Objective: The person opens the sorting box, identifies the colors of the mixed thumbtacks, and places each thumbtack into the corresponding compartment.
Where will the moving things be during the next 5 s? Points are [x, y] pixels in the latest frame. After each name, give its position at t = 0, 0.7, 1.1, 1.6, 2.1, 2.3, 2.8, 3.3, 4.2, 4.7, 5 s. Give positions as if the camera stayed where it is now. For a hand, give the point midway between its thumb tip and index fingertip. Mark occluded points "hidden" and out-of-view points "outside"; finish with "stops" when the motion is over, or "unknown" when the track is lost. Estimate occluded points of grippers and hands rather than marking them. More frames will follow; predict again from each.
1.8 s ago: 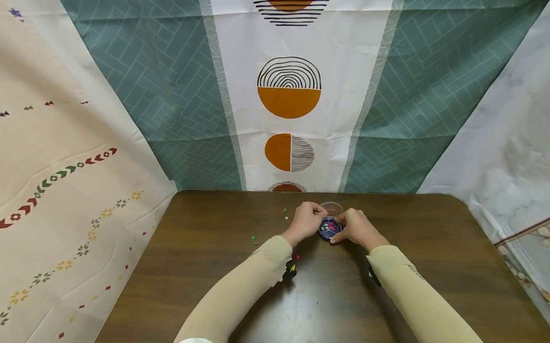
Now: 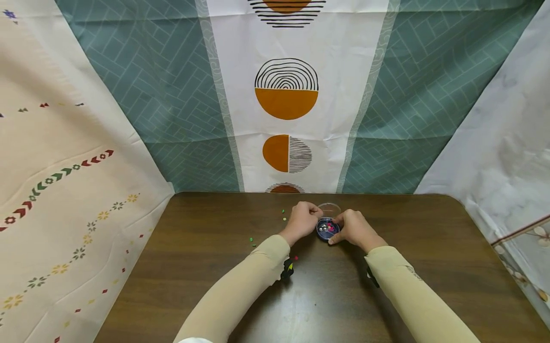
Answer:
pink thumbtack: [296, 258] [296, 258] [296, 258] [296, 258] [296, 258] [296, 257] [295, 257] [293, 259] [295, 229] [305, 220] [318, 213]
left hand: [319, 213] [292, 219] [288, 238] [291, 259] [293, 259] [294, 260] [292, 260] [291, 260] [294, 231] [304, 223] [317, 216]

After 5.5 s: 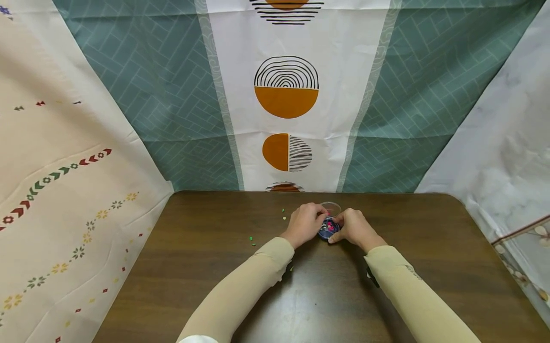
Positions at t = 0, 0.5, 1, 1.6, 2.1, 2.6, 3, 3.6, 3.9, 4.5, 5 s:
green thumbtack: [250, 238] [250, 238] [250, 238] [250, 238] [250, 238] [250, 238] [250, 238] [251, 238] [251, 238] [251, 236] [266, 224]
left hand: [326, 215] [330, 220] [331, 220] [321, 214] [281, 205] [254, 218] [245, 236] [249, 239] [249, 239] [248, 237] [263, 226]

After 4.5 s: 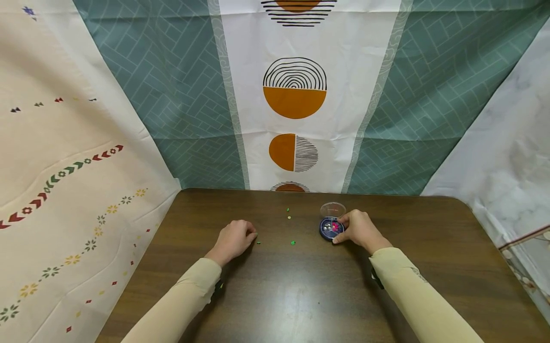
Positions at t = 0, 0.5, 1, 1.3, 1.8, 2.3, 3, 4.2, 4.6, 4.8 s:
green thumbtack: [256, 234] [272, 223] [296, 213] [314, 211] [327, 219] [329, 226] [329, 228] hidden hidden hidden
left hand: [254, 235] [268, 225] [294, 214] [312, 213] [327, 220] [330, 228] [330, 229] [290, 213] [261, 222] [258, 232]

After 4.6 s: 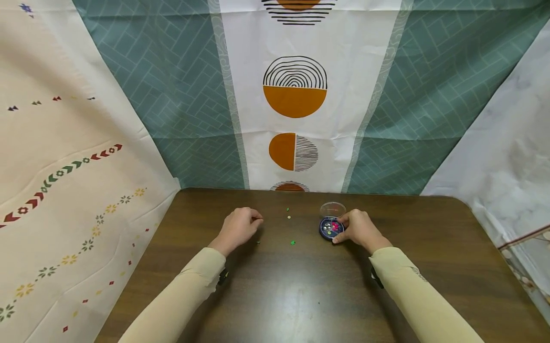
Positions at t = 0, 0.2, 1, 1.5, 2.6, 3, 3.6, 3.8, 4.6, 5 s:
green thumbtack: [259, 241] [259, 241] [259, 241] [258, 241] [267, 225] [285, 212] [314, 205] [325, 212] [332, 226] [332, 229]
left hand: [261, 222] [258, 232] [255, 244] [255, 244] [264, 227] [281, 215] [312, 207] [322, 213] [331, 228] [331, 230]

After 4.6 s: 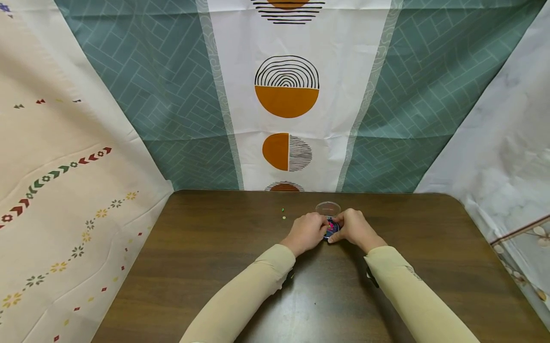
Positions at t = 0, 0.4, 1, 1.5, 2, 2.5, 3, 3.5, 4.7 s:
green thumbtack: [287, 243] [287, 243] [287, 243] [287, 243] [287, 243] [287, 243] [287, 243] [288, 242] [284, 232]
left hand: [326, 228] [326, 230] [323, 226] [296, 209] [279, 219] [280, 235] [285, 243] [286, 244] [282, 233]

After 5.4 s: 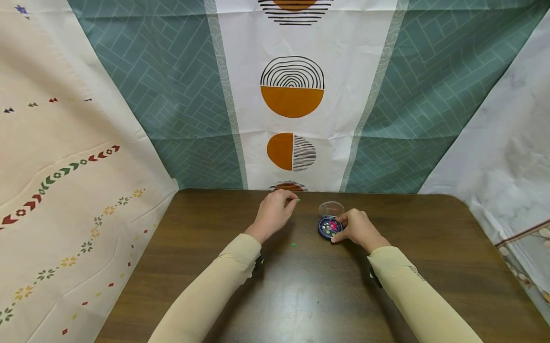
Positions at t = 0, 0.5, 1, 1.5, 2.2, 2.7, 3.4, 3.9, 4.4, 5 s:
green thumbtack: [299, 200] [324, 208] [331, 225] [330, 229] stops
left hand: [296, 201] [321, 210] [330, 224] [330, 228] [320, 221] [296, 214] [287, 237] [290, 245] stops

